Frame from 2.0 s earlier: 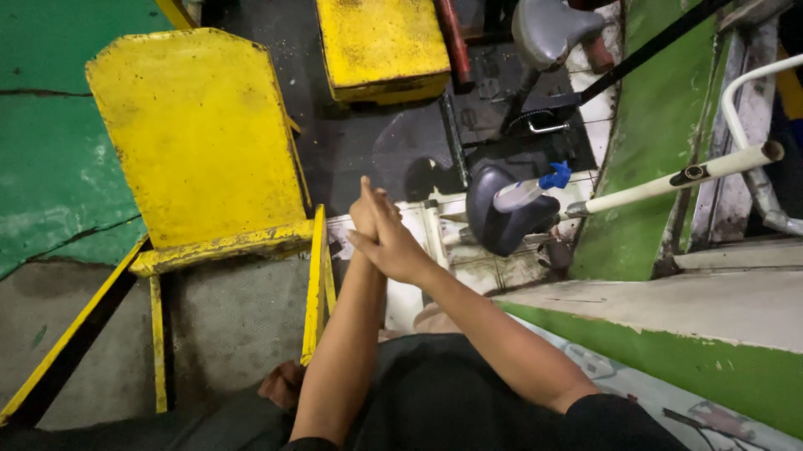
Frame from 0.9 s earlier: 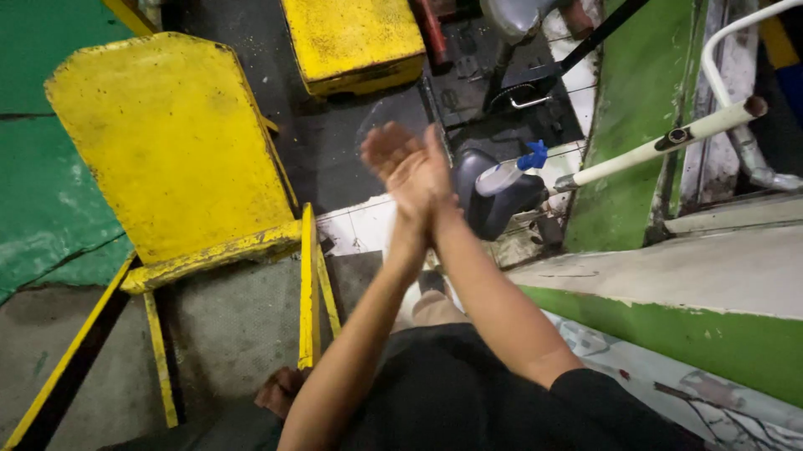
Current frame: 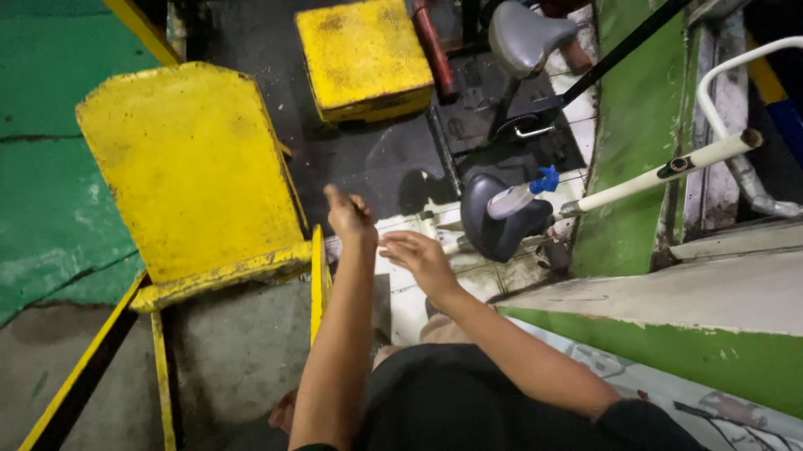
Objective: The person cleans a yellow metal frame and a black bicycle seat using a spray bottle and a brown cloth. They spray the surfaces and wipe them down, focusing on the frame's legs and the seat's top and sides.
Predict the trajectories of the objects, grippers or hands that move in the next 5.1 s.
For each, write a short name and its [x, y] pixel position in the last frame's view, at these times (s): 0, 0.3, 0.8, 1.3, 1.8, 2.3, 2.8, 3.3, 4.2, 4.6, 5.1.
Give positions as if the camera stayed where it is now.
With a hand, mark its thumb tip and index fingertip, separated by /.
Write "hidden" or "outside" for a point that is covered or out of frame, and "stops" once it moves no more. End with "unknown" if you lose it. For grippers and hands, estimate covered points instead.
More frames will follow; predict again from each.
clear spray bottle with blue nozzle: [519, 195] [519, 195] [519, 195] [519, 195] [474, 193] [321, 243] [410, 252] [512, 261] [618, 247] [705, 252] [494, 317]
brown cloth: [284, 410] [284, 410] [284, 410] [284, 410] [284, 410] [276, 385] [269, 301] [476, 236] [561, 187] [613, 160] [481, 219]
left hand: [337, 184]/[356, 208] [360, 199]/[413, 172] [446, 229]/[438, 206] [293, 271]/[291, 279] [242, 365]/[222, 364] [257, 378]/[249, 383] [280, 290]/[276, 294] [471, 230]/[465, 224] [602, 113]/[591, 109] [612, 80]/[597, 84] [428, 224]/[421, 222]
right hand: [385, 252]/[377, 237] [403, 211]/[394, 204] [427, 182]/[430, 208] [481, 244]/[504, 235] [459, 192]/[474, 163] [327, 239]/[331, 220] [409, 245]/[412, 224] [488, 267]/[490, 232] [597, 234]/[608, 230] [675, 235]/[712, 229] [475, 310]/[477, 307]

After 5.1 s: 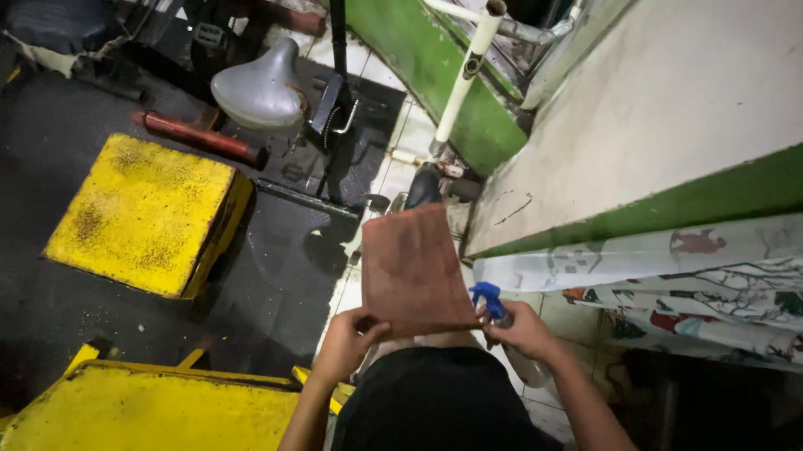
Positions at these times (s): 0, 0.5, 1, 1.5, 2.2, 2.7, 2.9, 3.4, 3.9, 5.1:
clear spray bottle with blue nozzle: [504, 328] [487, 298] [490, 235] [463, 227] [470, 214] [487, 247] [490, 250] [492, 253] [439, 238] [356, 282]
brown cloth: [412, 273] [409, 257] [420, 244] [408, 247] [414, 234] [401, 253] [401, 254] [398, 250] [336, 247] [194, 204]
left hand: [387, 327]/[381, 329] [364, 285]/[364, 287] [360, 234]/[360, 235] [357, 224]/[354, 225] [360, 226]/[355, 226] [340, 247]/[342, 243] [338, 254]/[334, 252] [338, 252]/[340, 247] [280, 246]/[283, 232] [94, 158]/[87, 158]
right hand: [485, 326]/[482, 320] [479, 309]/[481, 298] [472, 222]/[472, 223] [444, 216]/[442, 215] [450, 205]/[457, 203] [465, 251]/[466, 241] [463, 245]/[468, 239] [467, 247]/[471, 240] [416, 246]/[420, 233] [329, 271]/[332, 249]

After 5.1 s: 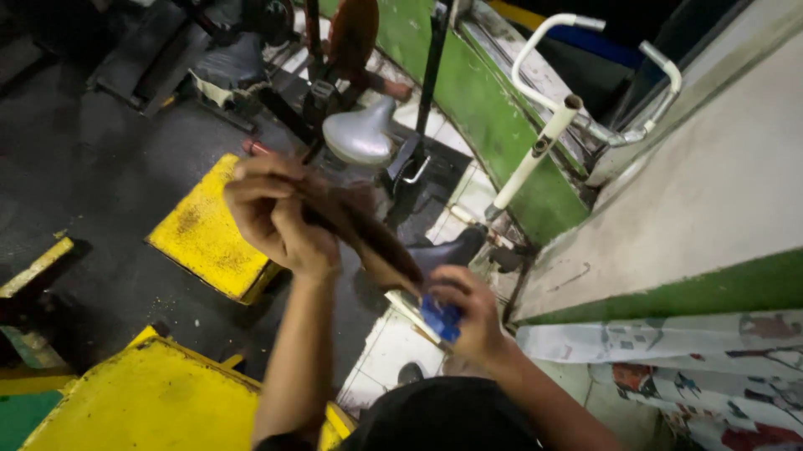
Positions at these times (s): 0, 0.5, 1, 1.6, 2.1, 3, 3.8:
clear spray bottle with blue nozzle: [444, 326] [435, 305] [400, 270] [384, 351] [492, 287] [530, 224] [530, 293]
brown cloth: [358, 232] [331, 226] [315, 236] [280, 241] [371, 269] [448, 223] [450, 273]
left hand: [304, 184]/[301, 183] [250, 157]/[245, 151] [230, 160]/[225, 155] [184, 184]/[184, 184] [268, 194]/[268, 191] [385, 262]/[384, 251] [416, 313]/[420, 300]
right hand: [425, 310]/[435, 291] [403, 301]/[409, 288] [374, 269]/[376, 250] [351, 356]/[349, 321] [459, 286]/[463, 269] [513, 220]/[518, 208] [506, 280]/[514, 276]

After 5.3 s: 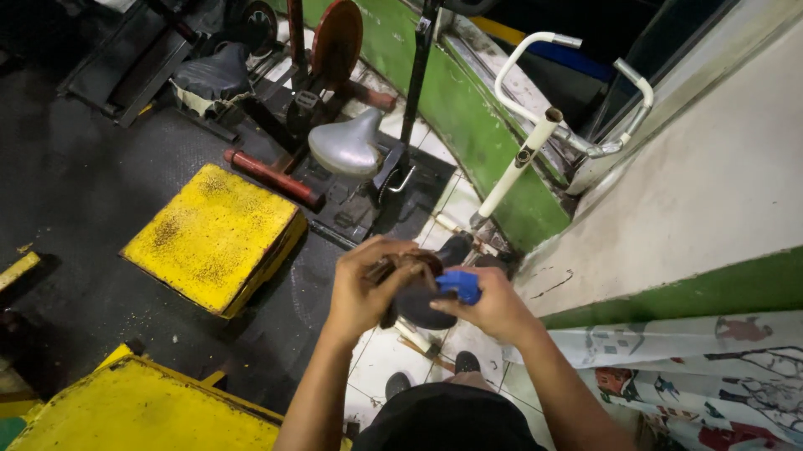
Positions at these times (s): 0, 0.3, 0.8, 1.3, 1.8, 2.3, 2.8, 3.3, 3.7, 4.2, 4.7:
clear spray bottle with blue nozzle: [462, 294] [502, 294] [475, 246] [462, 318] [469, 322] [483, 319] [516, 332] [511, 321] [488, 320] [482, 337] [442, 302]
brown cloth: [408, 269] [424, 301] [431, 262] [425, 291] [426, 302] [427, 298] [439, 304] [435, 331] [392, 397] [346, 386] [336, 379]
left hand: [415, 268]/[413, 247] [393, 289]/[402, 259] [402, 248]/[404, 233] [404, 324]/[407, 316] [408, 315]/[409, 305] [477, 356]/[467, 319] [443, 298]/[431, 271] [432, 339]/[422, 335] [389, 402]/[382, 394] [346, 398]/[343, 394] [330, 376]/[333, 366]
right hand: [436, 307]/[442, 280] [471, 299]/[468, 279] [460, 251]/[466, 239] [453, 321]/[452, 303] [452, 321]/[462, 315] [472, 289]/[478, 275] [500, 309]/[495, 294] [480, 297]/[474, 299] [455, 293]/[456, 301] [448, 304]/[452, 312] [423, 267]/[424, 267]

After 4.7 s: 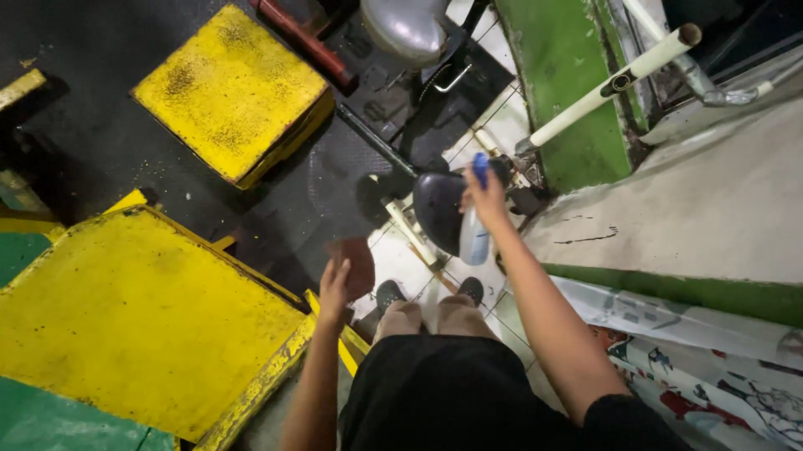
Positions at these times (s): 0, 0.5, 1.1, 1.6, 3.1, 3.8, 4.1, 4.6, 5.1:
clear spray bottle with blue nozzle: [476, 215] [544, 266] [414, 258] [412, 224] [418, 229] [485, 232] [566, 220] [524, 182] [534, 182]
brown cloth: [353, 267] [464, 209] [470, 199] [478, 192] [442, 182] [459, 203] [471, 206] [470, 190] [483, 161]
left hand: [346, 263]/[349, 253] [471, 248]/[472, 206] [443, 258]/[428, 251] [436, 217]/[418, 219] [435, 227]/[422, 221] [474, 253]/[468, 220] [508, 230]/[480, 199] [491, 195]/[452, 179] [500, 165]/[486, 173]
right hand: [466, 174]/[466, 174] [551, 228]/[549, 222] [457, 225]/[452, 185] [471, 208]/[472, 181] [435, 209]/[422, 192] [469, 246]/[467, 207] [559, 206]/[572, 199] [500, 177]/[510, 164] [511, 173]/[519, 163]

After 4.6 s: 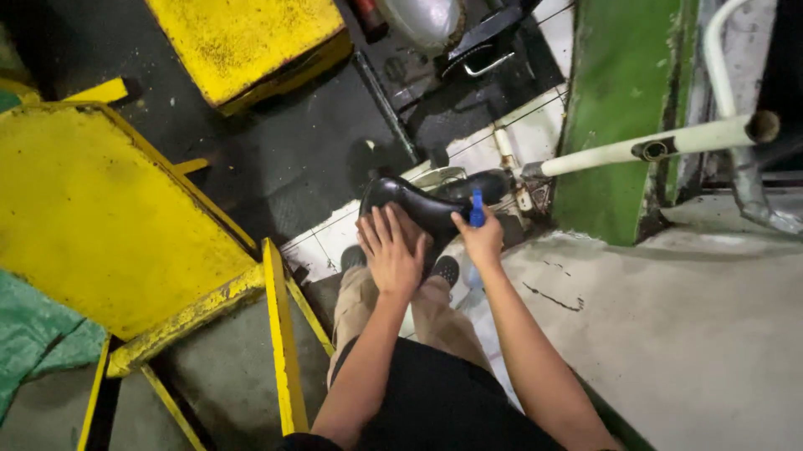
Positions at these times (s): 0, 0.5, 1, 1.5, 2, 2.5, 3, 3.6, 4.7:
clear spray bottle with blue nozzle: [477, 232] [485, 238] [478, 237] [473, 237] [475, 241] [477, 241] [477, 243] [475, 248] [482, 257]
brown cloth: [399, 232] [437, 196] [360, 184] [404, 251] [404, 179] [413, 266] [424, 225] [394, 164] [428, 183]
left hand: [426, 241]/[389, 209] [457, 205]/[441, 207] [376, 184]/[374, 172] [431, 268]/[404, 233] [417, 167]/[411, 162] [429, 276]/[411, 243] [444, 224]/[421, 192] [397, 145]/[391, 156] [444, 184]/[428, 190]
right hand: [452, 218]/[472, 206] [464, 219]/[480, 210] [460, 217]/[479, 211] [453, 214]/[466, 215] [460, 218]/[476, 212] [461, 217]/[477, 210] [462, 218]/[477, 211] [461, 226]/[480, 220] [470, 232]/[488, 223]

